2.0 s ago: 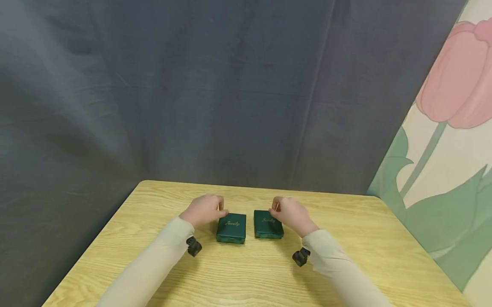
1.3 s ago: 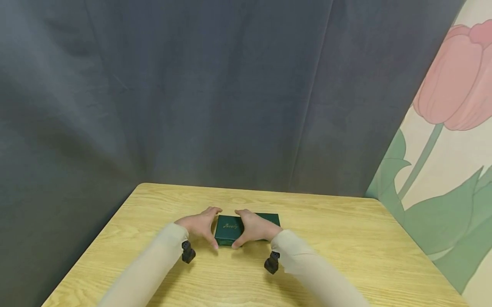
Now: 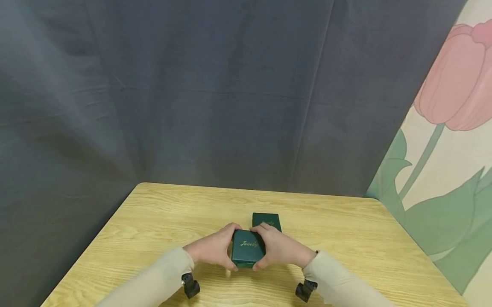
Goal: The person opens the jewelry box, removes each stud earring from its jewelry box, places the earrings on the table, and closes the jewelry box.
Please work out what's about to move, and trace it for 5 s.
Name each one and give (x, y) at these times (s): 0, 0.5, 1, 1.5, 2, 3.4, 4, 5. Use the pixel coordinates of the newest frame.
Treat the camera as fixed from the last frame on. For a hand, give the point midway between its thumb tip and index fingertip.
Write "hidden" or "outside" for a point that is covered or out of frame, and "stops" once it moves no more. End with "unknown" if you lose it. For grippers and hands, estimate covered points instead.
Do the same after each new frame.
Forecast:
green jewelry box lid: (248, 246) (252, 259) (252, 261) (251, 260) (252, 262) (253, 261) (253, 257) (301, 207)
green jewelry box base with black insert: (247, 262) (251, 276) (251, 277) (251, 276) (252, 279) (252, 278) (253, 276) (253, 266)
left hand: (248, 248) (251, 264) (251, 265) (246, 267) stops
right hand: (256, 247) (259, 262) (259, 264) (259, 263) (245, 269) (245, 272) (246, 265) (300, 201)

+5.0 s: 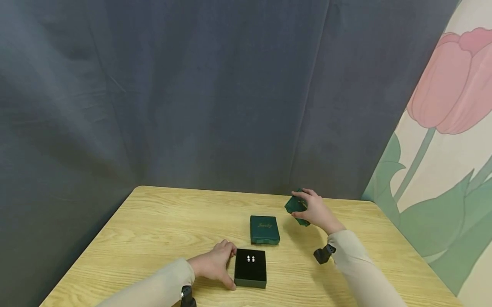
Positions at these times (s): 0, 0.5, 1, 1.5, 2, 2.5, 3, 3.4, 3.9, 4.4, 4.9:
green jewelry box lid: (298, 209) (303, 228) (304, 231) stops
right hand: (297, 203) (300, 223) (300, 226) (283, 209) (263, 232) (259, 255) (258, 260) stops

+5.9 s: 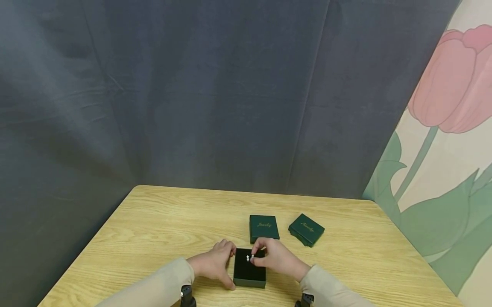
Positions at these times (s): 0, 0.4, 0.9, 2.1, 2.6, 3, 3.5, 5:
pearl stud earring: (253, 257) (262, 244) (278, 252) (279, 260) stops
right hand: (257, 258) (265, 246) (283, 253) (285, 262) (285, 262) (284, 260) (274, 237) (252, 261)

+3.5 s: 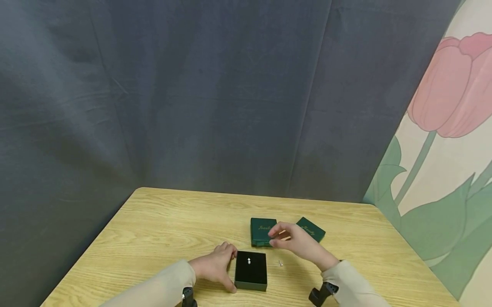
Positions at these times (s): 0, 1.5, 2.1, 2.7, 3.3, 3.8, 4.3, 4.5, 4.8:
pearl stud earring: (249, 261) (249, 260) (249, 261) (249, 260) (249, 260) (251, 256) (269, 241) (278, 243) (281, 248)
right hand: (275, 239) (253, 264) (253, 263) (253, 263) (254, 262) (254, 258) (273, 242) (282, 245) (288, 250)

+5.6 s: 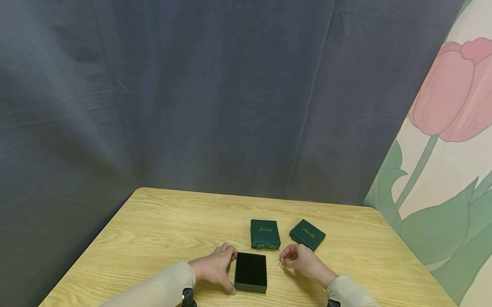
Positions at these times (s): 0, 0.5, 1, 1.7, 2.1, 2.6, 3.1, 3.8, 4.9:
green jewelry box lid: (307, 235) (307, 235) (307, 235) (307, 235) (307, 235) (307, 235) (305, 235) (301, 231) (254, 247)
right hand: (288, 262) (288, 263) (288, 264) (288, 246) (297, 216) (303, 213) (299, 230) (298, 227) (248, 248)

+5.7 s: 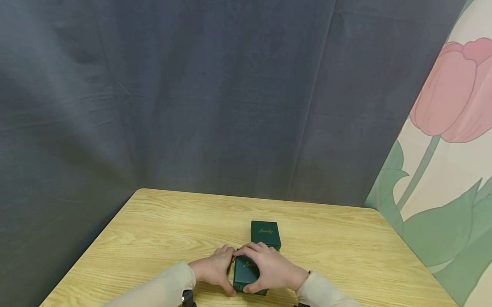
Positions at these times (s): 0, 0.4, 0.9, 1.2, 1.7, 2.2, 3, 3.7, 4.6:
green jewelry box lid: (250, 269) (250, 270) (250, 273) (250, 274) (250, 272) (249, 270) (231, 213) (227, 229) (229, 230)
green jewelry box base with black insert: (250, 287) (250, 288) hidden hidden hidden (248, 289) (230, 225) (226, 242) (228, 243)
left hand: (244, 274) (244, 274) (244, 276) (244, 276) (244, 276) (242, 277) (228, 208) (224, 225) (235, 211)
right hand: (242, 271) (242, 272) (242, 274) (242, 275) (243, 274) (248, 272) (231, 214) (227, 231) (245, 216)

